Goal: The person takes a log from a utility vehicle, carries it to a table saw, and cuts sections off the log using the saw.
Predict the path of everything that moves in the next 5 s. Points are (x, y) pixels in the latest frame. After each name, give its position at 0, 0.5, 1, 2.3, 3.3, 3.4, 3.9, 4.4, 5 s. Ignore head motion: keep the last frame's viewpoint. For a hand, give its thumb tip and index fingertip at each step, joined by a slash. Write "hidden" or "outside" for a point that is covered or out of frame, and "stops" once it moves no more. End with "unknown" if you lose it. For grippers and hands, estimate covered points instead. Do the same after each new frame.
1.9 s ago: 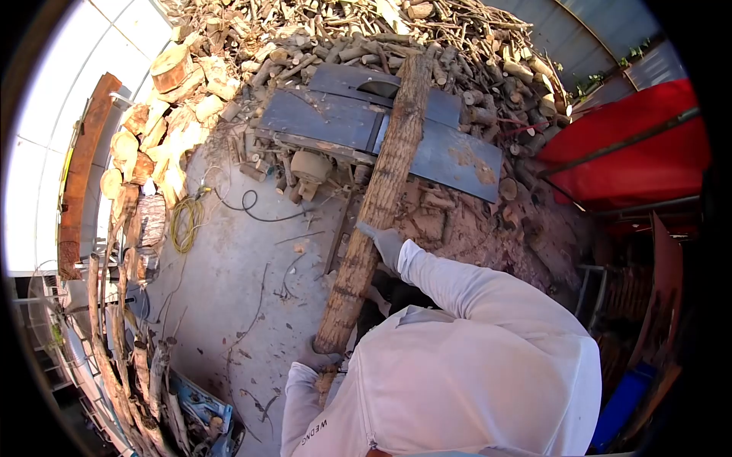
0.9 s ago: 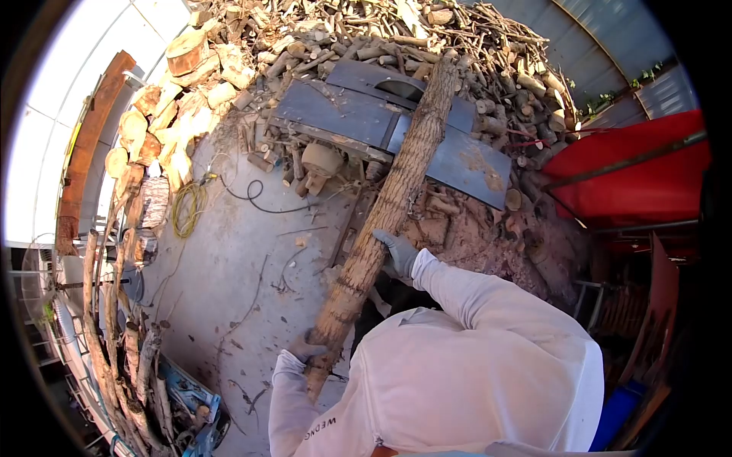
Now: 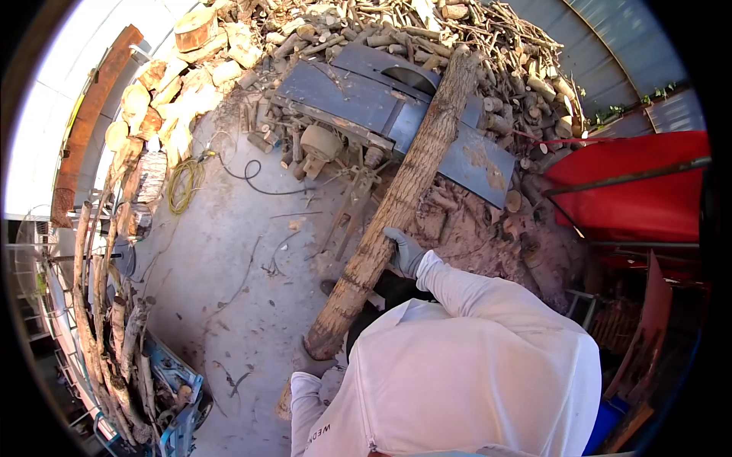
long bark-covered log: (396, 210) (393, 206) (388, 202) (381, 198) (396, 208) (397, 208) (389, 211) (383, 208) (377, 209)
left hand: (337, 365)/(302, 336) (333, 365)/(305, 341) (322, 364)/(302, 336) (319, 368)/(314, 343) (335, 375)/(316, 347) (339, 375)/(318, 349) (327, 380)/(317, 357) (312, 379)/(311, 361) (324, 386)/(302, 352)
right hand: (387, 231)/(377, 229) (380, 227)/(374, 223) (375, 223)/(372, 222) (362, 219)/(362, 228) (386, 235)/(376, 231) (385, 233)/(376, 230) (386, 228)/(379, 227) (378, 224)/(371, 222) (362, 222)/(362, 222)

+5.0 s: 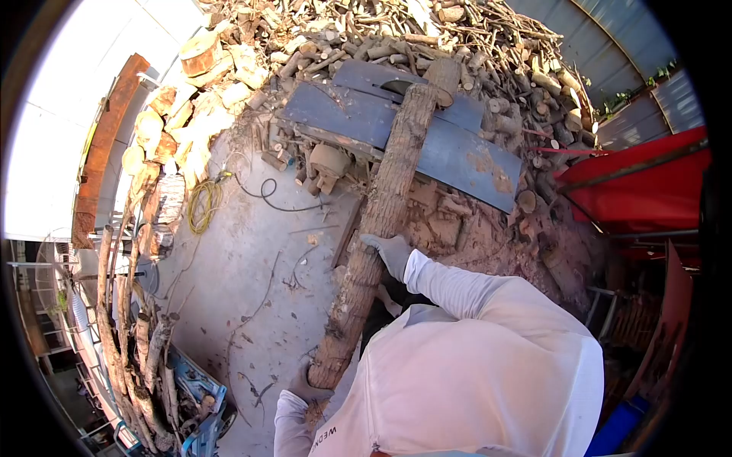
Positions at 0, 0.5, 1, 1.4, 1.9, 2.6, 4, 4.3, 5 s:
long bark-covered log: (381, 224) (408, 234) (419, 204) (415, 210) (411, 217) (399, 216) (382, 205) stops
left hand: (335, 394)/(316, 362) (337, 383)/(323, 350) (365, 349)/(352, 317) (366, 356)/(340, 322) (361, 370)/(338, 337) (347, 362)/(320, 335) (325, 354)/(315, 327) stops
right hand: (366, 238)/(368, 237) (399, 247)/(397, 245) (421, 201)/(424, 200) (403, 231)/(399, 226) (405, 224)/(397, 223) (390, 221)/(384, 220) (367, 214)/(368, 217) stops

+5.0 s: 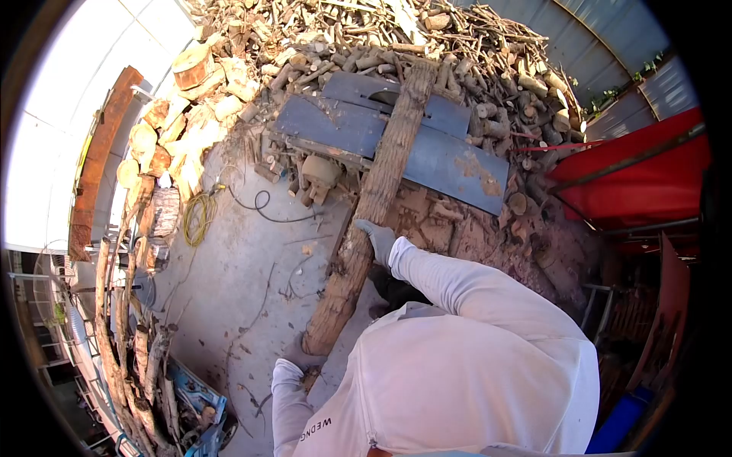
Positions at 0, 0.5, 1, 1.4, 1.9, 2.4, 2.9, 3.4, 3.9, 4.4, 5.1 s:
long bark-covered log: (372, 211) (399, 217) (388, 231) (382, 226) (381, 219) (378, 221) (385, 248) (399, 230) (401, 215) (393, 214) (383, 211)
left hand: (326, 359)/(309, 335) (344, 365)/(335, 339) (329, 368)/(333, 340) (336, 367)/(322, 334) (332, 363)/(324, 340) (329, 366)/(330, 348) (331, 376)/(329, 354) (352, 345)/(348, 316) (360, 335)/(352, 316) (361, 339)/(352, 319) (352, 344)/(339, 328)
right hand: (360, 223)/(359, 224) (385, 235)/(383, 235) (390, 234)/(379, 232) (375, 231)/(375, 228) (372, 235)/(370, 233) (364, 236)/(372, 230) (377, 255)/(377, 245) (408, 196)/(403, 195) (396, 234)/(385, 232) (379, 237)/(377, 232) (365, 227)/(378, 234)

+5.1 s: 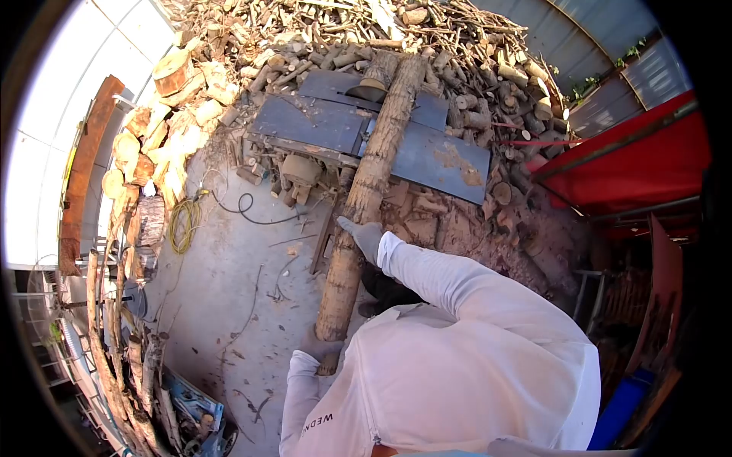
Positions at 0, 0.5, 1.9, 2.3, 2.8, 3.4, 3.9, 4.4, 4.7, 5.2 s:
long bark-covered log: (364, 206) (362, 210) (356, 218) (357, 215) (362, 214) (362, 216) (333, 227) (356, 254) (394, 228) (402, 183)
left hand: (340, 342)/(327, 326) (333, 344)/(335, 327) (316, 351)/(325, 333) (330, 362)/(319, 338) (315, 360)/(322, 339) (324, 365)/(319, 338) (330, 369)/(330, 348) (326, 386)/(301, 362) (358, 354)/(337, 328) (374, 305)/(353, 280)
right hand: (345, 223)/(360, 229) (351, 226)/(352, 226) (344, 227)/(346, 228) (342, 225)/(352, 231) (358, 225)/(354, 223) (346, 227)/(373, 228) (330, 239)/(339, 236) (348, 269)/(344, 268) (395, 225)/(390, 225) (388, 216)/(384, 212)

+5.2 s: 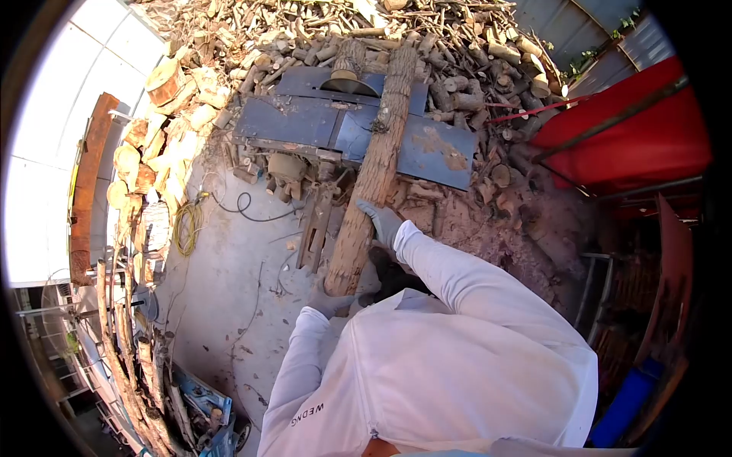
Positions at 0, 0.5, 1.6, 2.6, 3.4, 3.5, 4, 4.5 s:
long bark-covered log: (374, 174) (368, 164) (350, 160) (344, 166) (343, 169) (344, 169) (341, 171) (339, 173)
left hand: (352, 298)/(333, 274) (346, 292)/(328, 275) (326, 293)/(312, 270) (316, 288)/(320, 273) (329, 295)/(315, 275) (328, 293)/(318, 275) (319, 290)/(321, 275) (313, 287)/(324, 277)
right hand: (359, 208)/(359, 204) (351, 201)/(353, 202) (321, 191)/(342, 196) (334, 197)/(337, 194) (325, 198)/(337, 193) (326, 198)/(338, 192) (331, 197)/(342, 192) (325, 198)/(333, 196)

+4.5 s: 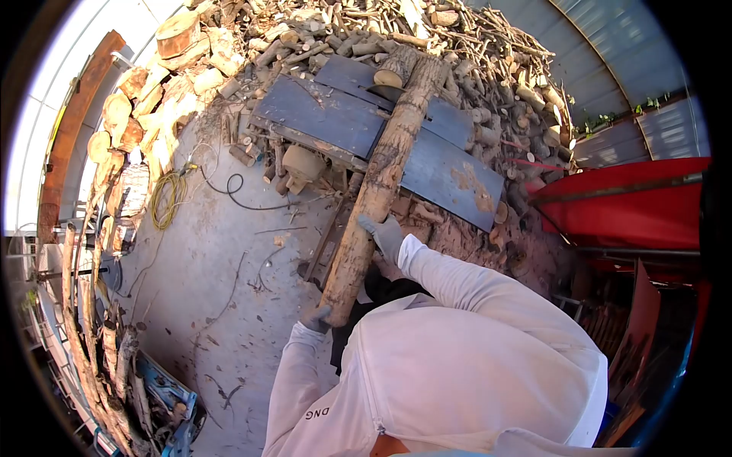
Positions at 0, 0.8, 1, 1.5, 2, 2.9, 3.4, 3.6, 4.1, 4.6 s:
long bark-covered log: (379, 192) (379, 194) (380, 196) (420, 211) (422, 192) (405, 196) (392, 212) (413, 219) (439, 173) (430, 170)
left hand: (329, 308)/(337, 296) (319, 300)/(341, 291) (321, 302)/(344, 294) (343, 309)/(356, 299) (374, 326)/(354, 298) (358, 324)/(351, 302) (348, 323)/(349, 303) (357, 326)/(354, 301) (414, 260)/(405, 245) (405, 256)/(397, 242)
right hand: (361, 216)/(365, 214) (352, 216)/(385, 216) (353, 216)/(385, 215) (399, 229)/(399, 227) (399, 234)/(403, 227) (383, 227)/(387, 226) (380, 229)/(387, 227) (398, 239)/(395, 234) (423, 221)/(419, 217) (408, 227)/(406, 215)

